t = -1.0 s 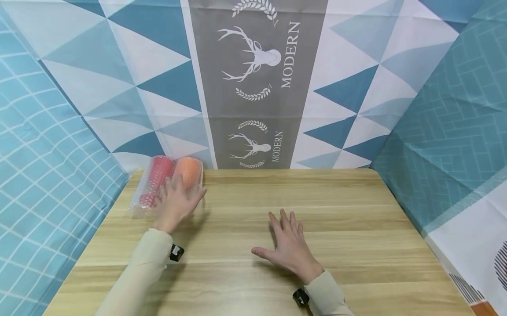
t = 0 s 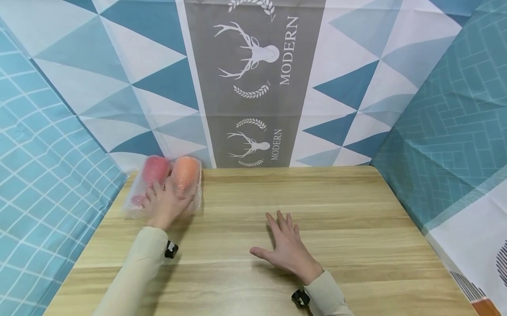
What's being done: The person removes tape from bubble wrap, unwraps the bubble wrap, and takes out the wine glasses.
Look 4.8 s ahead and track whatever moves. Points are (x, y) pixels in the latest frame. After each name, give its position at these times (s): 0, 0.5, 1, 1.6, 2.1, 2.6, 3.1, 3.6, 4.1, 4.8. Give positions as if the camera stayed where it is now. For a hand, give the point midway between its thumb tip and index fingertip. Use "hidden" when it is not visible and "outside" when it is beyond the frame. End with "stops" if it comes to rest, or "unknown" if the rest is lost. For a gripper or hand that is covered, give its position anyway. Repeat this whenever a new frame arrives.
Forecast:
orange wine glass in bubble wrap: (184, 183) (185, 183) (193, 184) (198, 188) (204, 192) (218, 204) (230, 214) (241, 224) (249, 229) (252, 231)
left hand: (175, 187) (176, 188) (185, 187) (190, 189) (199, 192) (208, 204) (222, 215) (238, 224) (247, 230) (248, 232)

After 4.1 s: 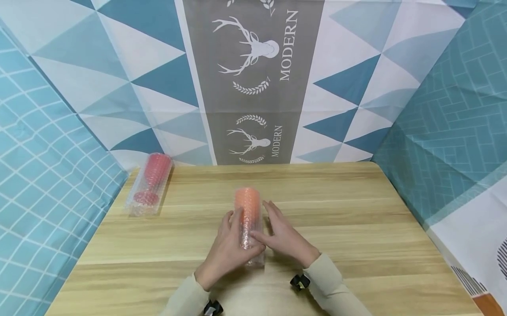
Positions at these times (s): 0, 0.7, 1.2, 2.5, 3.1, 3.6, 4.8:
orange wine glass in bubble wrap: (250, 226) (252, 228) (252, 230) (257, 231) (258, 231) (255, 235) (255, 239)
left hand: (247, 227) (249, 228) (246, 228) (260, 232) (258, 230) (246, 224) (246, 230)
right hand: (252, 217) (250, 219) (251, 221) (258, 201) (250, 204) (250, 208) (254, 213)

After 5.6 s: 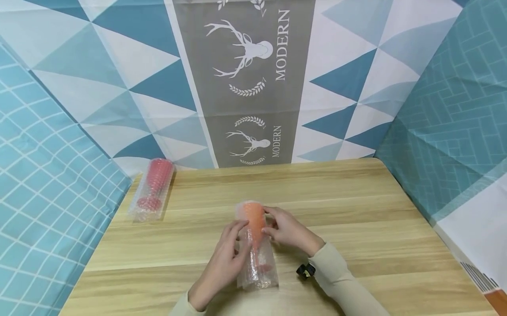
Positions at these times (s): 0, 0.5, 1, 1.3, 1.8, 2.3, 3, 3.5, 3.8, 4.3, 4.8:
orange wine glass in bubble wrap: (256, 243) (254, 248) (257, 249) (261, 250) (263, 253) (260, 257) (262, 257) (262, 257) (263, 257) (260, 252) (260, 252)
left hand: (246, 234) (244, 241) (250, 241) (257, 242) (253, 236) (242, 223) (249, 220) (252, 222) stops
right hand: (258, 220) (259, 227) (264, 216) (259, 207) (257, 215) (254, 220) (257, 220) (259, 220) (262, 217) (259, 209) (257, 210)

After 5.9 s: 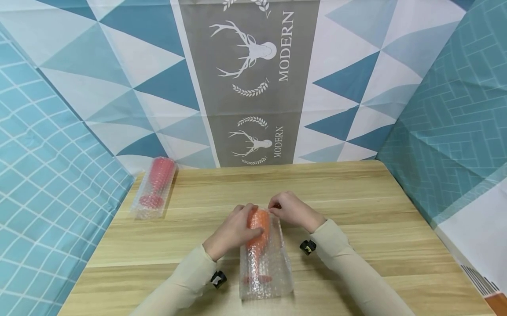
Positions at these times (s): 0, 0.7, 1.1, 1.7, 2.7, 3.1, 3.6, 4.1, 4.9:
right hand: (264, 213) (270, 214) (274, 215) (276, 216) (265, 212) (266, 218) (269, 215) (272, 213) (283, 212)

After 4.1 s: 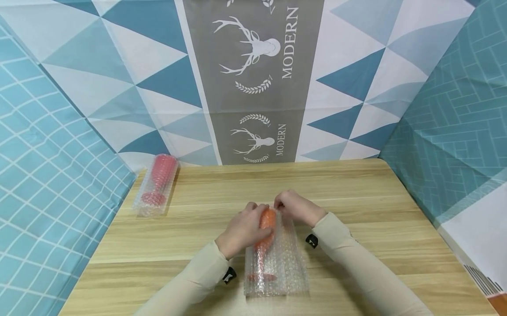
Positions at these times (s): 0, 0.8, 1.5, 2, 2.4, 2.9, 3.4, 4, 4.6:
right hand: (274, 212) (285, 210) (269, 203) (269, 208) (268, 207) (269, 207) (270, 207) (276, 207) (282, 206)

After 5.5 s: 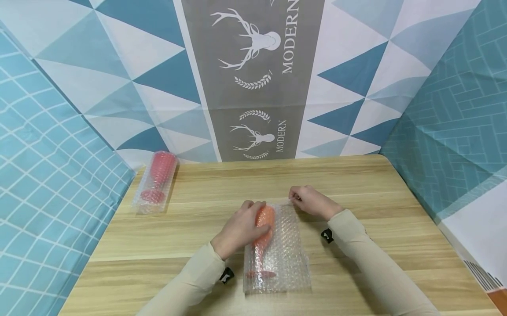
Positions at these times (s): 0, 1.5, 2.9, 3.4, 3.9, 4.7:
right hand: (288, 202) (272, 204) (273, 198) (272, 196) (271, 200) (272, 217)

